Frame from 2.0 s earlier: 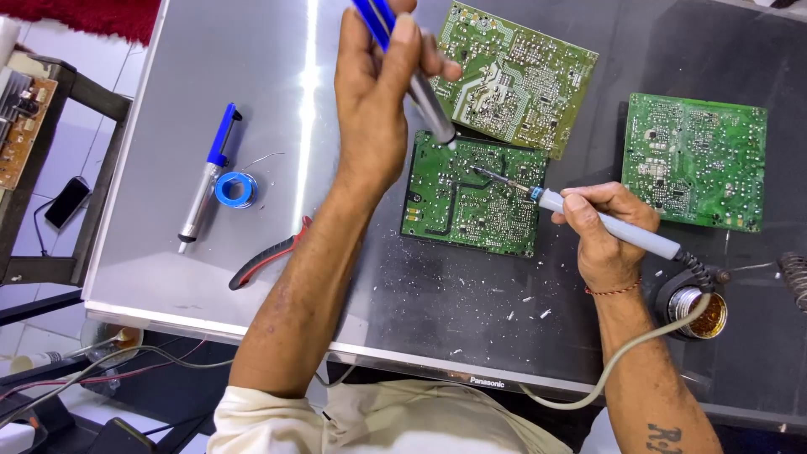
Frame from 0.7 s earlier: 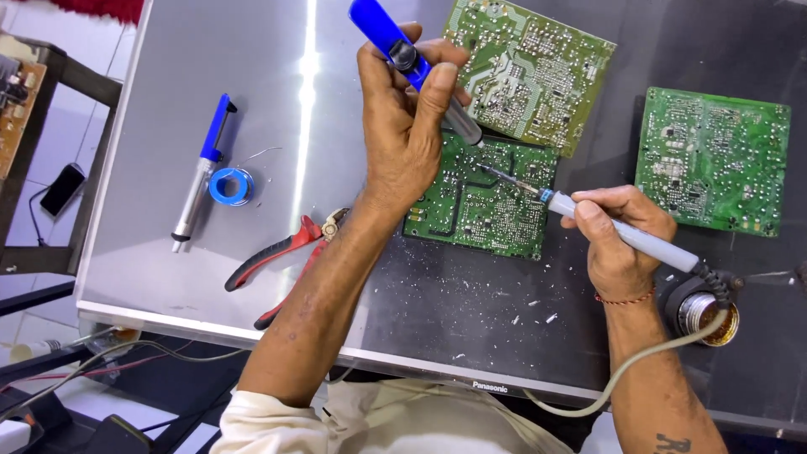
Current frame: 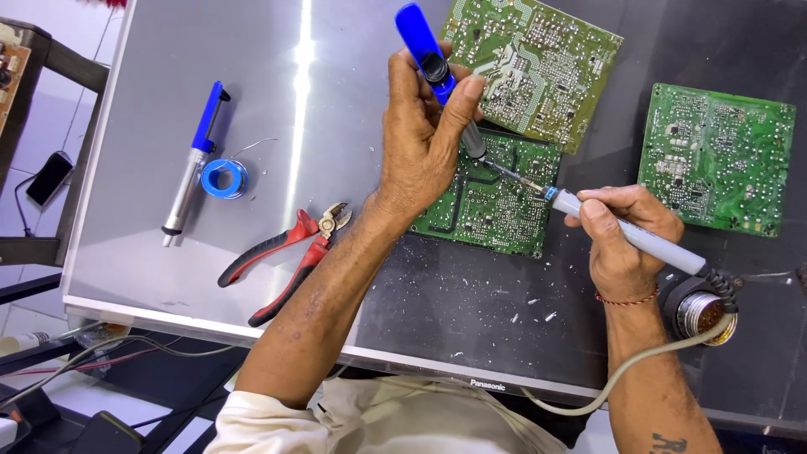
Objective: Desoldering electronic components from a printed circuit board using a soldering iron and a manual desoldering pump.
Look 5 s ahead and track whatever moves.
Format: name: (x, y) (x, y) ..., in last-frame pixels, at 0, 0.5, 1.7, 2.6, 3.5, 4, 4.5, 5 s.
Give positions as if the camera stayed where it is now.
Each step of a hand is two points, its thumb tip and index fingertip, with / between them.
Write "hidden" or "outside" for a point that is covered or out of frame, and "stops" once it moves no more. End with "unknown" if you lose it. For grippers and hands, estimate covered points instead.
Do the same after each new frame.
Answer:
blue and silver desoldering pump: (445, 90) (389, 71) (402, 97) (424, 74) (410, 78) (453, 105) (450, 105) (412, 79)
grey-handled soldering iron: (608, 223) (605, 224) (603, 226) (602, 225) (625, 213) (615, 209) (608, 213) (580, 283)
left hand: (474, 86)/(450, 52) (388, 41)/(368, 23) (347, 36)/(417, 79) (438, 52)/(418, 33) (408, 43)/(401, 39) (446, 72)/(446, 70) (442, 71)/(439, 71) (411, 50)/(401, 44)
right hand: (591, 202)/(585, 193) (590, 206)/(586, 196) (585, 205)/(580, 197) (585, 204)/(580, 196) (645, 231)/(638, 181) (553, 202)/(597, 182) (557, 200)/(594, 183) (547, 278)/(558, 262)

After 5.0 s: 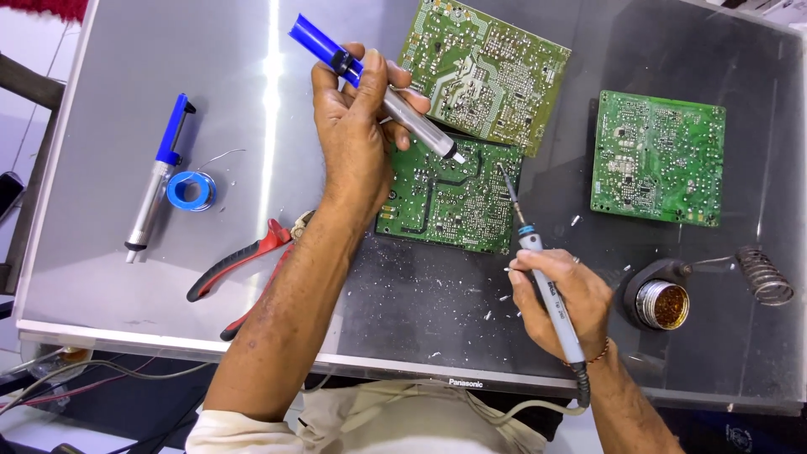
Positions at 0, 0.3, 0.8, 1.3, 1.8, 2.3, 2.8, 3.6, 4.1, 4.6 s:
blue and silver desoldering pump: (376, 88) (366, 84) (368, 85) (375, 88) (382, 92) (384, 94) (385, 94) (389, 93) (398, 94) (407, 102)
grey-handled soldering iron: (542, 275) (609, 255) (579, 226) (568, 222) stops
left hand: (373, 61)/(364, 55) (363, 55)/(354, 53) (375, 57)/(356, 41) (388, 65)/(369, 47) (396, 71)/(377, 53) (397, 73)/(377, 53) (402, 75)/(382, 56) (402, 76)/(385, 55) (419, 88)/(399, 60) (427, 93)/(410, 69)
right hand: (513, 273)/(521, 257) (583, 255)/(600, 231) (566, 211)/(562, 203) (553, 208)/(556, 200) stops

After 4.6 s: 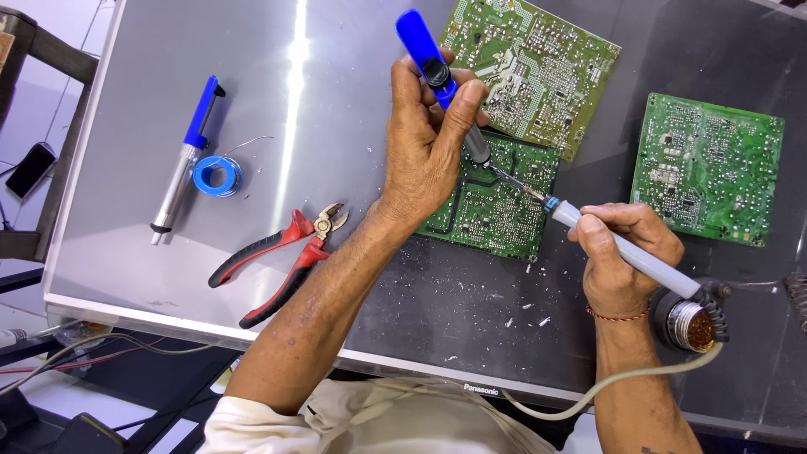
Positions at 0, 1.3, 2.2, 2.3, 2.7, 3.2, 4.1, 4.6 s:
blue and silver desoldering pump: (448, 97) (417, 84) (417, 80) (416, 81) (416, 81) (414, 82) (415, 129) (430, 124)
left hand: (471, 89)/(453, 62) (434, 61)/(416, 39) (432, 59)/(406, 30) (431, 57)/(407, 29) (430, 60)/(410, 30) (426, 55)/(408, 31) (367, 40)/(435, 126) (419, 93)/(416, 33)

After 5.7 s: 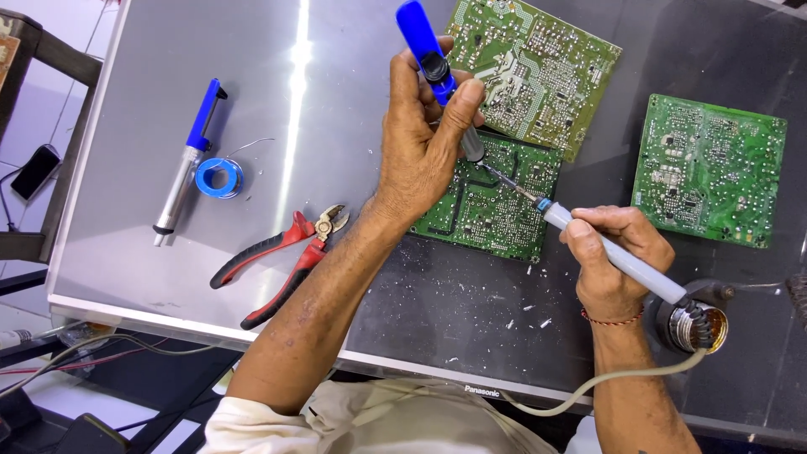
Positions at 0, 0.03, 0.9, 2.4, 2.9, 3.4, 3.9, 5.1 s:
blue and silver desoldering pump: (444, 91) (446, 91) (396, 74) (421, 86) (415, 78) (410, 88) (428, 59) (439, 87)
left hand: (473, 89)/(448, 45) (473, 90)/(448, 45) (395, 49)/(380, 28) (445, 74)/(424, 39) (429, 57)/(418, 28) outside/(433, 79) outside/(435, 20) (469, 80)/(447, 55)

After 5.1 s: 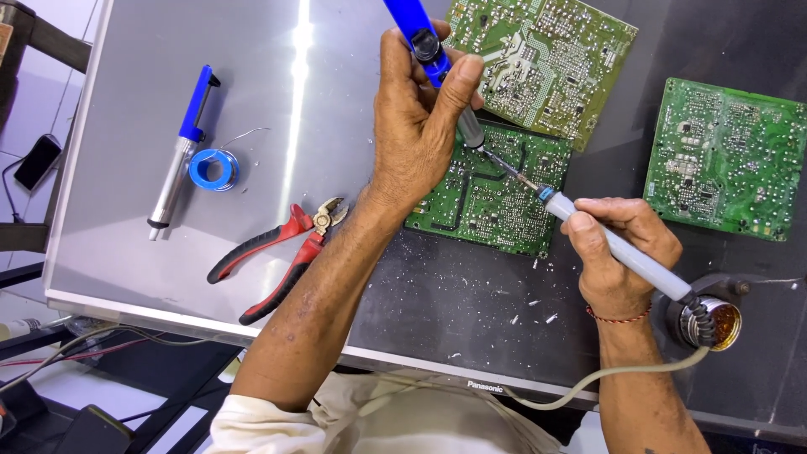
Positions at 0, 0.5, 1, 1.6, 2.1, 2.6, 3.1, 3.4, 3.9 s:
blue and silver desoldering pump: (440, 72) (419, 69) (416, 59) (409, 70) (418, 120) (444, 123) (426, 63) (438, 73) (439, 75)
left hand: (472, 64)/(449, 37) (419, 39)/(403, 19) (418, 41)/(408, 15) (390, 30)/(416, 16) (371, 41)/(447, 116) (433, 90)/(432, 19) (443, 43)/(417, 9) (470, 67)/(439, 26) (468, 68)/(441, 33)

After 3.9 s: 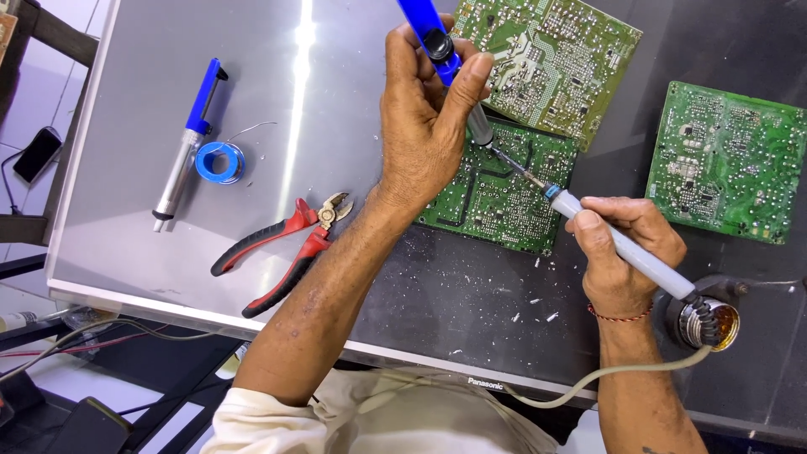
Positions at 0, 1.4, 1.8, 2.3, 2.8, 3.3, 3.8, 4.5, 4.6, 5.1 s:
blue and silver desoldering pump: (450, 72) (437, 72) (435, 70) (423, 60) (439, 107) (415, 59) (419, 62) (441, 75) stops
left hand: (479, 65)/(453, 30) (457, 52)/(432, 20) (455, 48)/(429, 33) (427, 28)/(425, 5) (422, 58)/(452, 15) (417, 19)/(407, 15) (411, 22)/(411, 3) (475, 60)/(447, 28) (478, 65)/(454, 31) (466, 61)/(443, 17)

